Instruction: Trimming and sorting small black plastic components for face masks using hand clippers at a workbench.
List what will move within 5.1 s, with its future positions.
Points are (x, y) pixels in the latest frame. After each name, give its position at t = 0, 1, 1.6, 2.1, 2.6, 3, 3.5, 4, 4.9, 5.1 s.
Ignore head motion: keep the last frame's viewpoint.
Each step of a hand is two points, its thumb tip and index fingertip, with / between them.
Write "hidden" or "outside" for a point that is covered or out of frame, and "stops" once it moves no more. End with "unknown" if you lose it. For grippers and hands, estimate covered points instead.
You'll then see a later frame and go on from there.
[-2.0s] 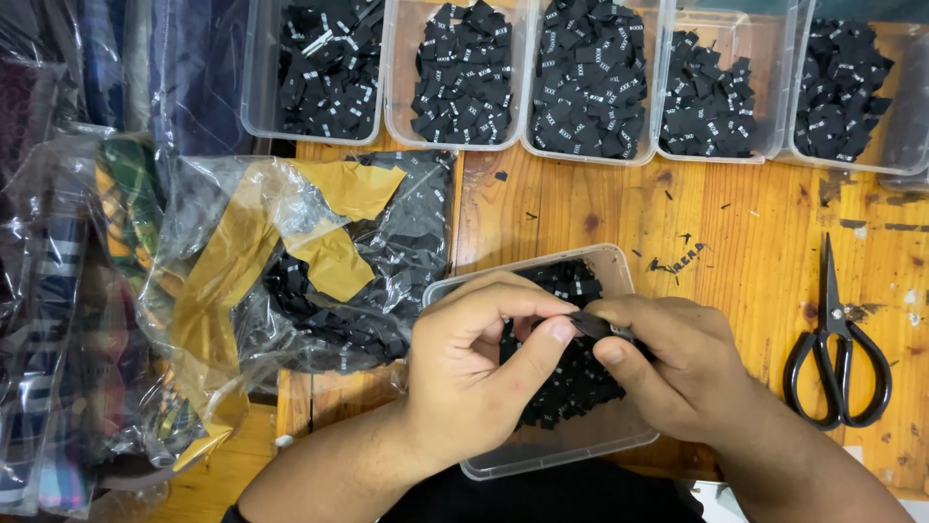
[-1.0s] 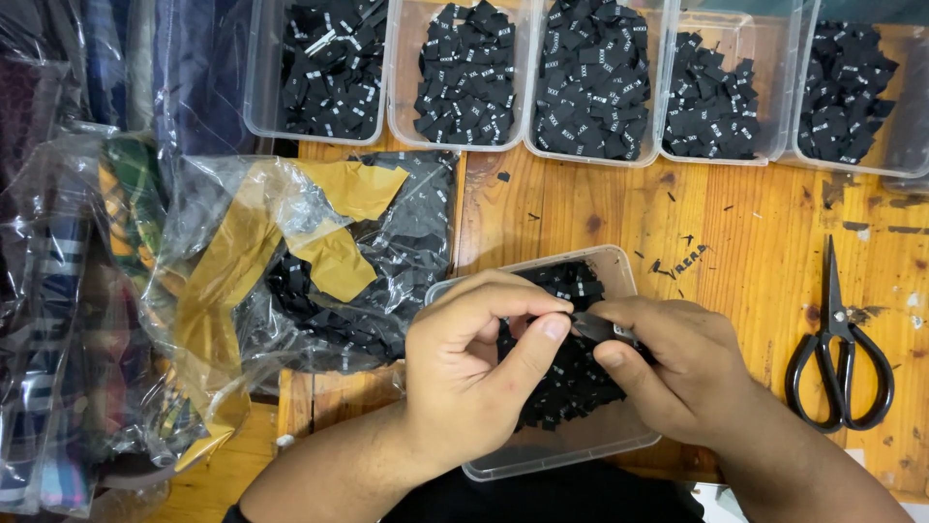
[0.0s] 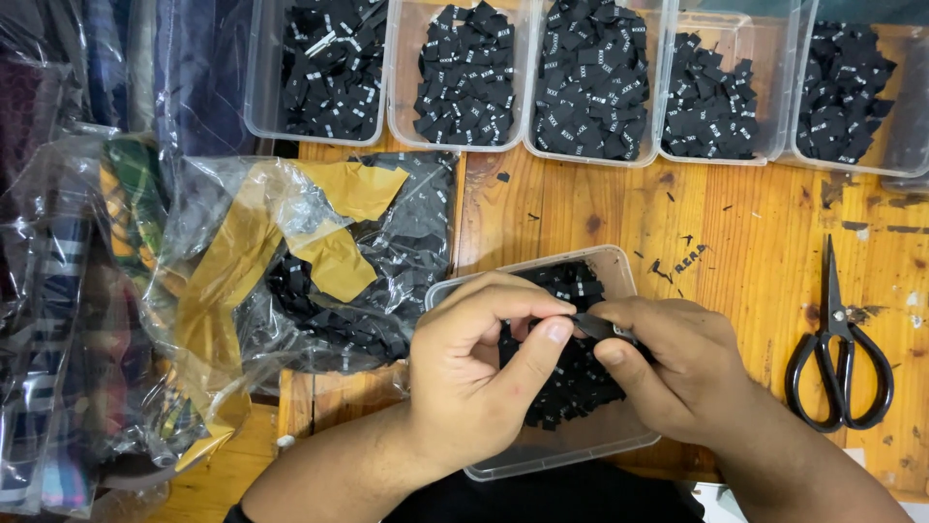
small black thread snips: (614, 330) (616, 328) (616, 330) (617, 328) (617, 331) (617, 330) (617, 331) (677, 247) (641, 251) (638, 250)
left hand: (564, 323)/(568, 312) (564, 320)/(568, 316) (568, 322)/(573, 314) (569, 324)/(571, 316) (571, 328)/(576, 319) (571, 325)/(574, 317) (572, 324)/(576, 317) (567, 316)/(575, 293) (539, 314)/(567, 286) (392, 189)/(408, 129)
right hand: (605, 349)/(583, 324) (606, 347)/(583, 321) (606, 347)/(582, 329) (607, 346)/(582, 325) (605, 348)/(581, 327) (605, 348)/(582, 328) (602, 347)/(584, 334) (687, 267)/(643, 299) (604, 263)/(635, 221) (608, 264)/(631, 222)

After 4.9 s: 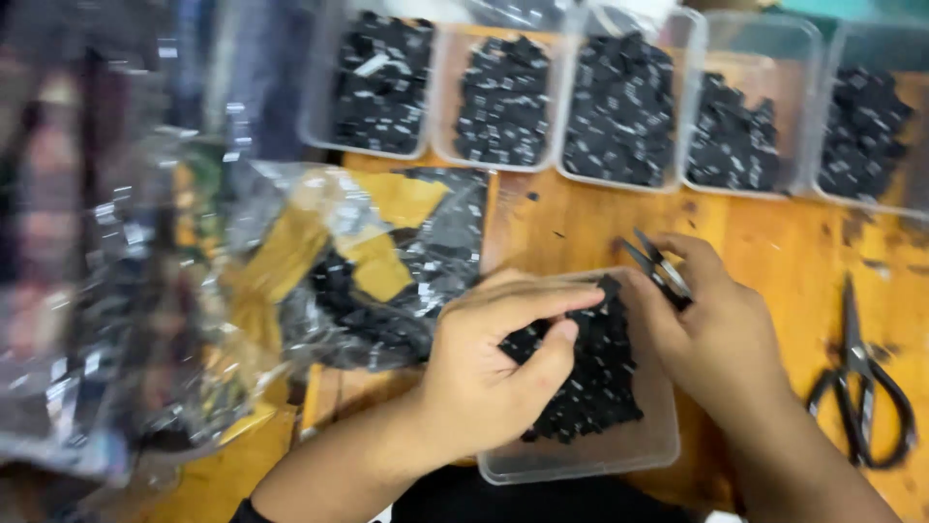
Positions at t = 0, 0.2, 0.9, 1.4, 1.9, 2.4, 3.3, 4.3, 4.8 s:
small black thread snips: (663, 272) (659, 271) (662, 270) (670, 258) (680, 252) (680, 254) (675, 255) (725, 273) (702, 319)
clear plastic tub of black labels: (572, 378) (566, 378) (568, 371) (569, 333) (571, 322) stops
small black size label: hidden hidden hidden hidden hidden hidden hidden (601, 277) (624, 322)
left hand: (570, 318)/(598, 293) (439, 196)/(460, 143) (530, 261)/(544, 270) (530, 314)/(527, 334) (565, 318)/(558, 306) (596, 300)/(600, 300) (529, 332)/(540, 348) (599, 289)/(602, 265) (612, 323)/(643, 299)
right hand: (627, 280)/(658, 243) (630, 282)/(653, 244) (636, 274)/(635, 248) (641, 259)/(642, 235) (655, 254)/(655, 228) (653, 255)/(654, 228) (648, 252)/(650, 228) (679, 258)/(686, 237) (652, 314)/(647, 321)

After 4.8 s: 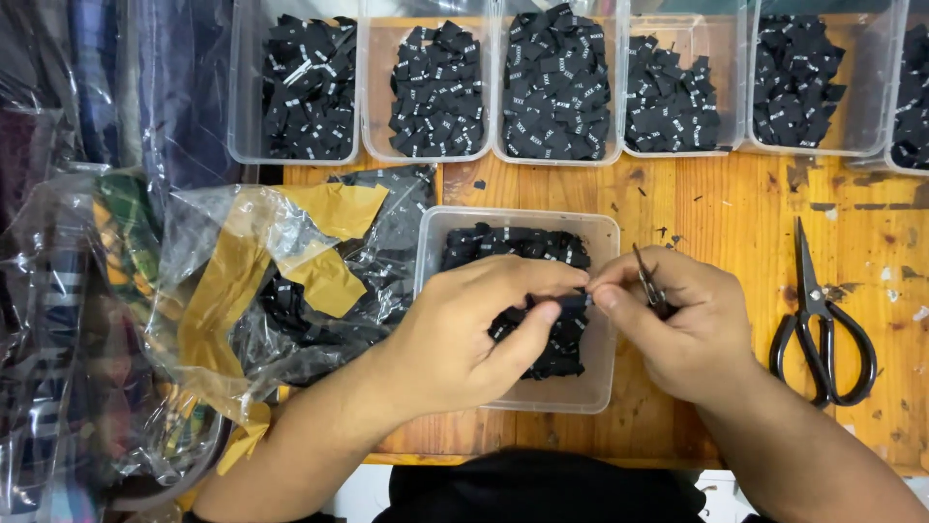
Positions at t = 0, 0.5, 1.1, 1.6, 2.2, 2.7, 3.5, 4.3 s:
small black thread snips: (650, 288) (650, 286) (640, 286) (642, 302) (637, 310) (640, 309) (638, 311) (618, 302)
small black size label: (570, 302) (585, 301) (585, 309) (573, 304) (570, 314) (578, 312) (575, 318) (547, 295)
left hand: (551, 307)/(578, 278) (560, 299)/(592, 298) (569, 315)/(587, 314) (554, 308)/(562, 296) (560, 328)/(570, 274) (569, 319)/(578, 311) (570, 332)/(568, 324) (543, 302)/(540, 305)
right hand: (602, 289)/(599, 296) (600, 292)/(591, 294) (595, 294)/(588, 304) (595, 307)/(587, 298) (588, 320)/(582, 308) (594, 314)/(589, 315) (589, 318)/(589, 314) (631, 326)/(583, 303)

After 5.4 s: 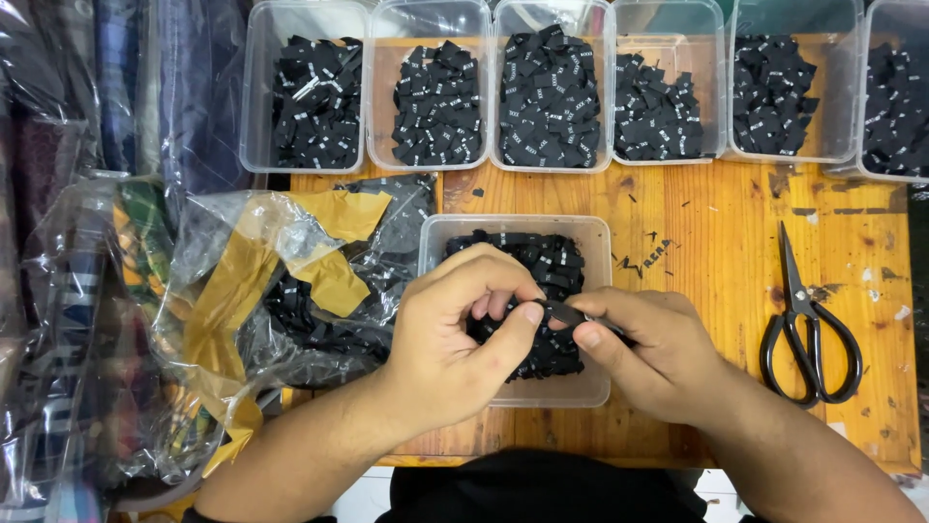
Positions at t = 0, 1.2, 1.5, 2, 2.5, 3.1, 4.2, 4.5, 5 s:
left hand: (530, 304)/(538, 304) (532, 305)/(532, 311) (536, 311)/(534, 309) (539, 314)/(538, 312) (527, 303)/(529, 301) (536, 309)/(538, 307) (531, 297)/(540, 290) (536, 298)/(537, 276) (545, 299)/(543, 296)

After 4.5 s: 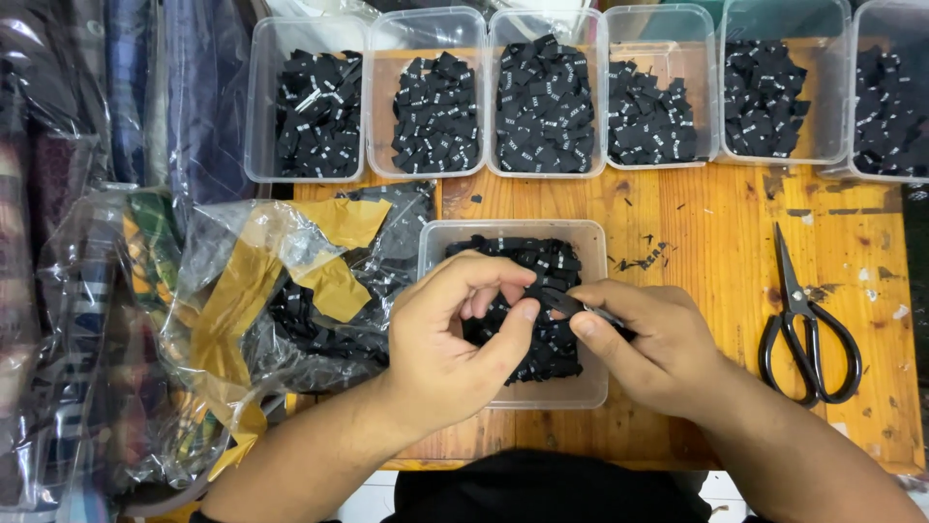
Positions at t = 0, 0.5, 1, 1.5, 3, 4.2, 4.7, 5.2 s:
left hand: (529, 300)/(529, 278) (537, 300)/(535, 298) (530, 299)/(529, 300) (529, 296)/(525, 304) (536, 302)/(534, 296) (535, 304)/(536, 304) (535, 304)/(536, 304) (535, 301)/(542, 292)

